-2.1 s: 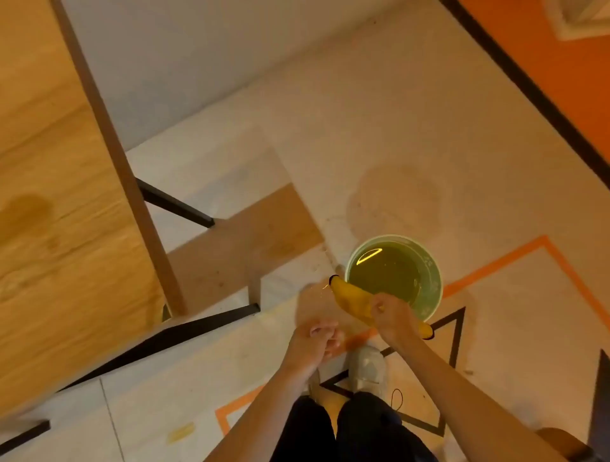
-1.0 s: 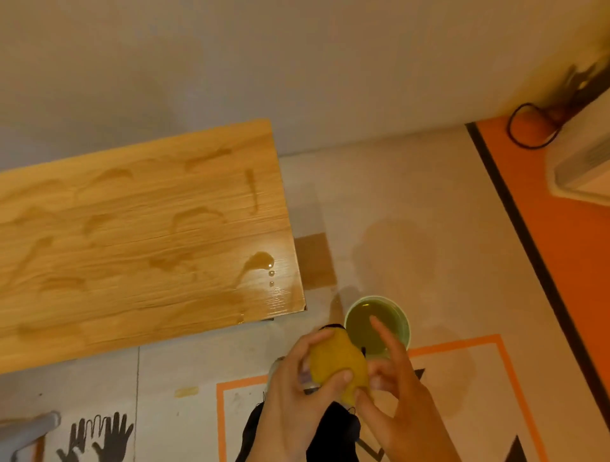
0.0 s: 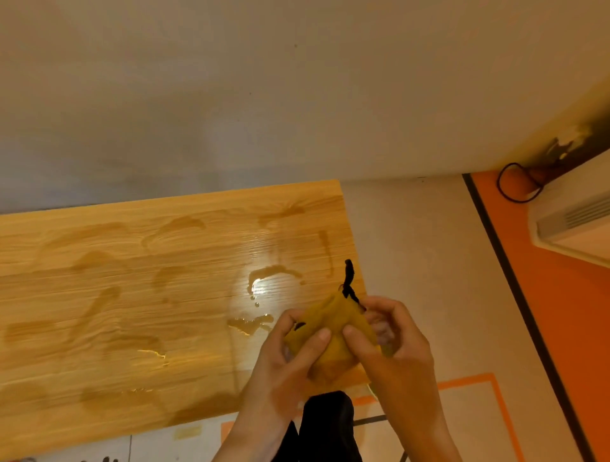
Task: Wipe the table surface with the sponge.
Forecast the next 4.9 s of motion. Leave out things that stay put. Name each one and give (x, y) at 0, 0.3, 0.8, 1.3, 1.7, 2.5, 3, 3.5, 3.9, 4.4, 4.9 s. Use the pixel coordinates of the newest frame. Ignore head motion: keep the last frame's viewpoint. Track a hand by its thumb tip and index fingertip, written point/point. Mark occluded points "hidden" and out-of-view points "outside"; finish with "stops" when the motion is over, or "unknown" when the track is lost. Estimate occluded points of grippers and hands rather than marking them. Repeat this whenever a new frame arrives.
yellow sponge cloth with black loop: (332, 335) (346, 279) (327, 197) (336, 192) (320, 197) (305, 258) (308, 273) (293, 280) (316, 284) (357, 282) (355, 302)
left hand: (338, 334)/(328, 322) (352, 272)/(344, 264) (268, 225)/(257, 204) (268, 227)/(257, 204) (266, 229)/(257, 204) (261, 242)/(249, 217) (262, 242)/(249, 217) (261, 240)/(247, 214) (260, 243)/(248, 216) (254, 321)/(236, 290) (252, 318)/(232, 287)
right hand: (338, 328)/(355, 301) (350, 268)/(338, 266) (319, 210)/(321, 191) (335, 201)/(338, 174) (309, 217)/(302, 182) (290, 279)/(288, 245) (293, 293)/(292, 258) (283, 304)/(281, 263) (310, 304)/(304, 268) (343, 294)/(349, 266) (340, 311)/(348, 281)

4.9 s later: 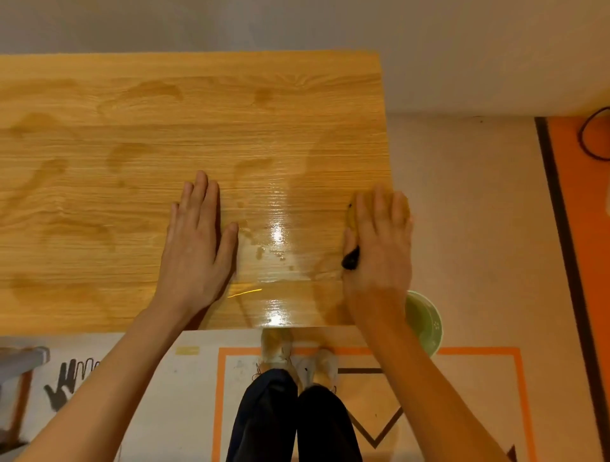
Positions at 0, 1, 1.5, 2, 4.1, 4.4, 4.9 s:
yellow sponge cloth with black loop: (377, 219) (316, 278) (368, 306) (407, 234) (213, 320) (349, 323) (277, 313)
left hand: (232, 222)/(210, 180) (230, 224)/(208, 182) (232, 226)/(210, 182) (271, 173)/(250, 136) (158, 276)/(163, 233) (156, 275)/(162, 236) (88, 259)/(87, 220)
right hand: (355, 228)/(372, 189) (294, 293)/(307, 244) (343, 332)/(354, 284) (397, 244)/(403, 229) (194, 337)/(187, 305) (316, 327)/(334, 302) (245, 321)/(278, 283)

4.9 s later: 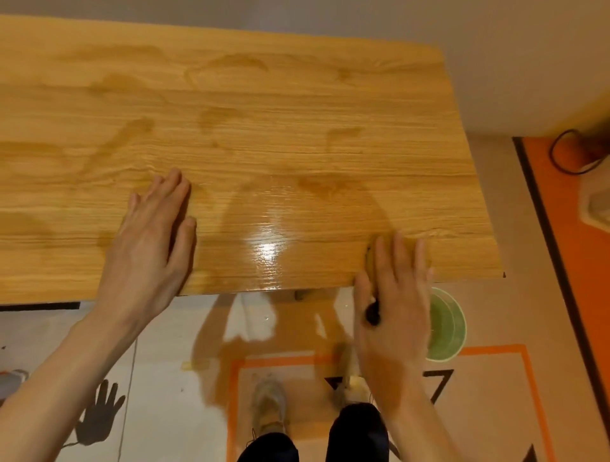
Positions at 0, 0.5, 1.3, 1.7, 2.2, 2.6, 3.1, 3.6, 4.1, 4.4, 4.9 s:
yellow sponge cloth with black loop: (398, 262) (344, 225) (302, 161) (267, 178) (267, 129) (302, 152) (328, 113) (357, 120) (360, 78) (272, 112) (272, 88)
left hand: (189, 214)/(184, 176) (190, 217)/(185, 182) (191, 197)/(189, 164) (192, 184)/(186, 150) (193, 186)/(186, 151) (193, 185)/(185, 151) (193, 180)/(186, 149) (193, 183)/(186, 151) (186, 146)/(181, 115) (178, 93)/(175, 66) (179, 97)/(176, 72)
right hand: (372, 268)/(387, 238) (322, 231)/(332, 198) (288, 176)/(275, 145) (256, 210)/(229, 171) (252, 161)/(233, 116) (293, 178)/(273, 135) (309, 128)/(307, 96) (340, 134)/(343, 106) (340, 87)/(345, 60) (254, 134)/(246, 98) (257, 102)/(250, 71)

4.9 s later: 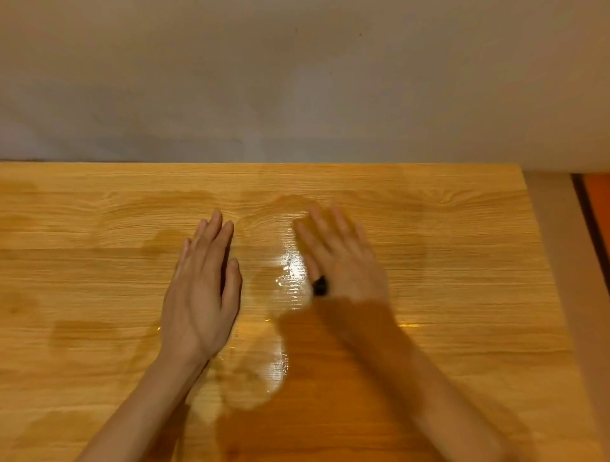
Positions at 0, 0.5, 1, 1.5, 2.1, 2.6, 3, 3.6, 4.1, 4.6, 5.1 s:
yellow sponge cloth with black loop: (327, 236) (374, 215) (414, 191) (386, 164) (473, 159) (359, 163) (299, 165) (283, 158) (232, 156) (174, 240) (162, 267)
left hand: (230, 259)/(226, 222) (231, 259)/(228, 221) (233, 258)/(229, 221) (233, 257)/(229, 219) (232, 258)/(226, 221) (232, 258)/(227, 222) (230, 259)/(221, 220) (120, 266)/(118, 232) (121, 266)/(119, 230) (122, 267)/(120, 230) (117, 266)/(118, 229)
right hand: (311, 252)/(304, 216) (354, 231)/(350, 199) (396, 202)/(401, 173) (364, 173)/(368, 145) (461, 149)/(459, 157) (347, 166)/(341, 155) (290, 181)/(286, 156) (268, 157)/(271, 159) (215, 151)/(225, 164) (165, 267)/(154, 226) (154, 297)/(138, 255)

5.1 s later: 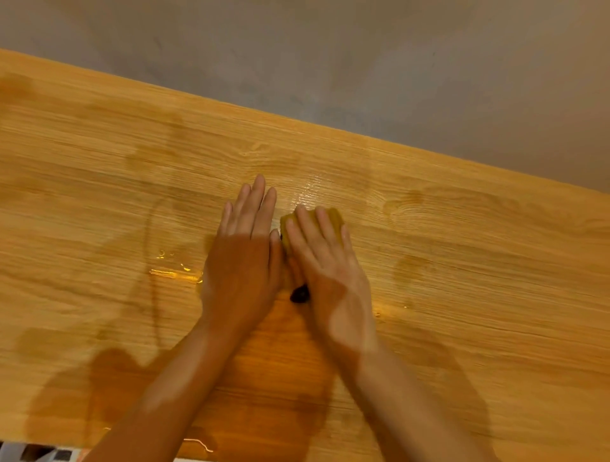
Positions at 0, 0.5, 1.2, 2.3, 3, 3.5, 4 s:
yellow sponge cloth with black loop: (313, 234) (360, 204) (386, 254) (457, 275) (307, 285) (316, 304) (314, 325)
left hand: (273, 225)/(269, 185) (272, 225)/(268, 185) (270, 227)/(263, 187) (253, 269)/(244, 222) (247, 275)/(240, 233) (249, 279)/(242, 235) (247, 280)/(242, 237)
right hand: (298, 262)/(291, 218) (340, 230)/(344, 183) (366, 279)/(371, 235) (431, 286)/(445, 250) (289, 311)/(283, 265) (293, 332)/(299, 285) (299, 354)/(301, 310)

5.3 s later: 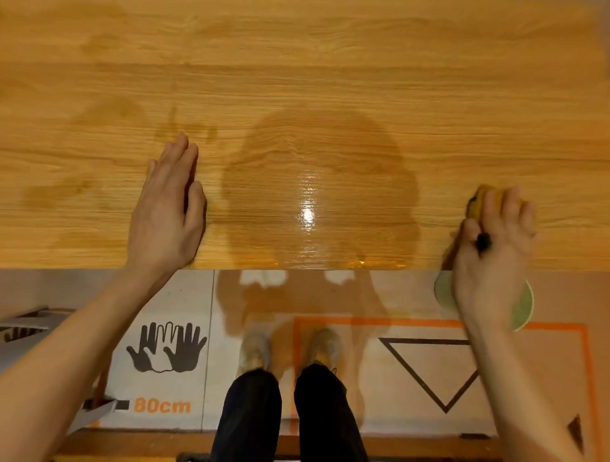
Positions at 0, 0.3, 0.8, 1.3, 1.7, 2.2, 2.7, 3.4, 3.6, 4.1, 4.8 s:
yellow sponge cloth with black loop: (494, 210) (262, 219) (280, 244) (267, 254) (256, 249) (266, 184) (230, 190) (176, 172) (138, 252) (198, 216) (117, 176)
left hand: (194, 179)/(191, 144) (195, 178)/(189, 143) (193, 179)/(188, 141) (193, 178)/(188, 141) (192, 178)/(188, 139) (83, 198)/(80, 163) (80, 199)/(82, 164) (79, 196)/(79, 161) (76, 201)/(79, 167) (72, 203)/(79, 165) (83, 215)/(85, 169)
right hand: (476, 227)/(491, 196) (243, 252)/(234, 193) (259, 262)/(269, 226) (261, 263)/(270, 248) (237, 269)/(230, 237) (247, 200)/(257, 166) (214, 211)/(205, 196) (176, 198)/(156, 156) (122, 283)/(107, 234) (182, 234)/(185, 197) (90, 192)/(104, 163)

